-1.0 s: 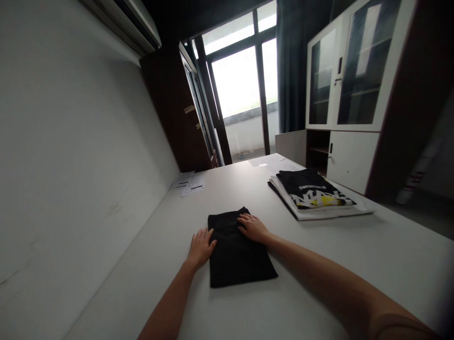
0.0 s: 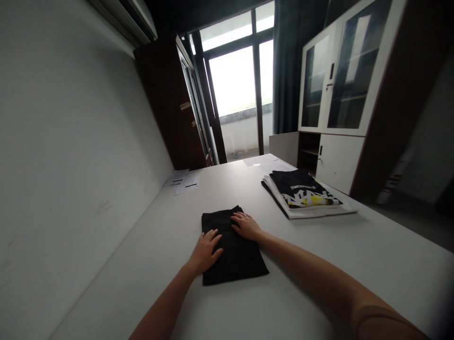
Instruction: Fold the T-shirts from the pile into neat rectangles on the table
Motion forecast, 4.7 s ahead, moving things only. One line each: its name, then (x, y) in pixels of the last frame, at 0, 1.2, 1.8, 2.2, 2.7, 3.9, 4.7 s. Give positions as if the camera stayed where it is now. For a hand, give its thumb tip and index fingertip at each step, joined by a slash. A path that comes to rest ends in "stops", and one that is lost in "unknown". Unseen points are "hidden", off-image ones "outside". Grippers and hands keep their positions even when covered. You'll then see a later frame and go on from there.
left hand: (221, 249)/(222, 235) (264, 313)/(271, 279) (271, 315)/(277, 280) (263, 309)/(272, 281) (250, 284)/(254, 260) (225, 250)/(222, 239) (218, 242)/(219, 231)
right hand: (233, 227)/(230, 218) (235, 223)/(233, 216) (235, 223)/(233, 217) (235, 225)/(233, 217) (234, 224)/(232, 217) (230, 231)/(224, 221) (229, 234)/(223, 227)

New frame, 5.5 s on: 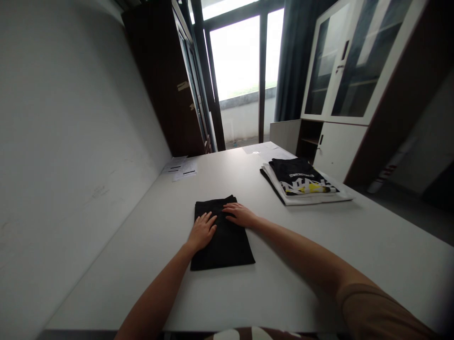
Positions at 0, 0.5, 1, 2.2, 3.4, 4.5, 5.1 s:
left hand: (216, 225)/(217, 216) (216, 226)/(217, 217) (216, 226)/(217, 216) (221, 235)/(221, 221) (206, 219)/(204, 214) (205, 221)/(202, 223) (208, 223)/(210, 218)
right hand: (227, 218)/(221, 211) (227, 218)/(221, 211) (227, 218)/(221, 212) (228, 214)/(224, 207) (221, 220)/(222, 205) (230, 212)/(227, 207) (218, 233)/(215, 232)

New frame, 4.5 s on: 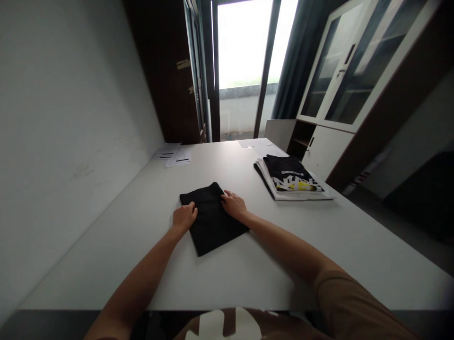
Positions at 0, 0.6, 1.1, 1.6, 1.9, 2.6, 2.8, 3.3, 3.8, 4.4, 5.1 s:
folded plain black T-shirt: (211, 217) (208, 219) (204, 224) (211, 215) (211, 216) (210, 206) stops
left hand: (197, 209)/(194, 210) (200, 211)/(202, 206) (198, 210)/(199, 202) (198, 213)/(203, 205) (197, 211)/(197, 209) (200, 212)/(200, 205) (195, 212)/(197, 206) (203, 216)/(205, 208) (197, 211)/(196, 201) (204, 216)/(208, 210) (207, 218)/(208, 207)
right hand: (223, 202)/(220, 197) (209, 221)/(207, 220) (203, 239)/(201, 230) (216, 211)/(214, 210) (213, 219)/(207, 213) (221, 206)/(217, 202) (223, 204)/(219, 201) (215, 210)/(212, 203) (220, 203)/(219, 196) stops

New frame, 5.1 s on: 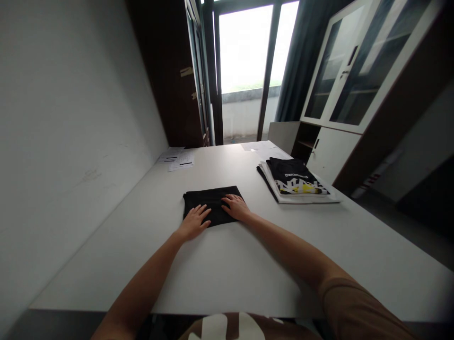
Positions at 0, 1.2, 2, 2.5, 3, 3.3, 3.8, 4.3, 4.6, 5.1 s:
left hand: (210, 222)/(211, 210) (198, 212)/(198, 204) (186, 209)/(190, 202) (205, 217)/(207, 208) (201, 213)/(199, 205) (200, 213)/(199, 205) (202, 215)/(206, 208) (201, 216)/(203, 215) stops
right hand: (223, 206)/(222, 199) (223, 206)/(221, 199) (223, 206)/(221, 200) (223, 206)/(221, 199) (223, 206)/(221, 200) (222, 208)/(219, 201) (221, 212)/(215, 210) (221, 212)/(219, 212) stops

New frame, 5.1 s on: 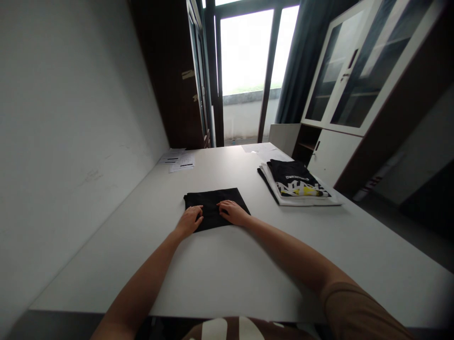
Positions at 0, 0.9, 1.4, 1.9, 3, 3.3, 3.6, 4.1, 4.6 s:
folded plain black T-shirt: (214, 209) (214, 209) (214, 209) (214, 209) (219, 212) (219, 212) (221, 208) (246, 187) (280, 147)
left hand: (202, 218)/(202, 217) (202, 218)/(202, 217) (200, 216)/(200, 213) (194, 212)/(193, 210) stops
right hand: (221, 214)/(220, 214) (221, 214)/(220, 214) (224, 208)/(224, 206) (233, 200)/(235, 197) (238, 199)/(232, 196) (232, 202)/(226, 197) (233, 192)/(228, 186) (247, 166)/(244, 160) (303, 147)/(303, 139)

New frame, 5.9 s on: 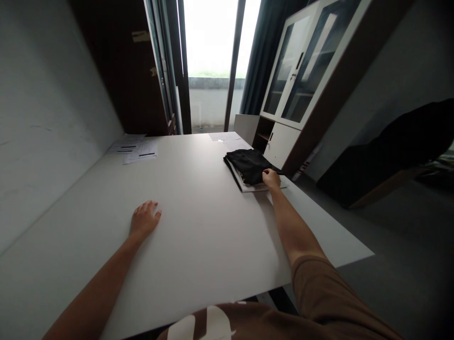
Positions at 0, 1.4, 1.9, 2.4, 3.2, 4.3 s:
left hand: (158, 210)/(157, 204) (171, 202)/(170, 192) (174, 212)/(174, 198) stops
right hand: (265, 174)/(264, 173) (190, 201)/(188, 191) (188, 208)/(185, 196) stops

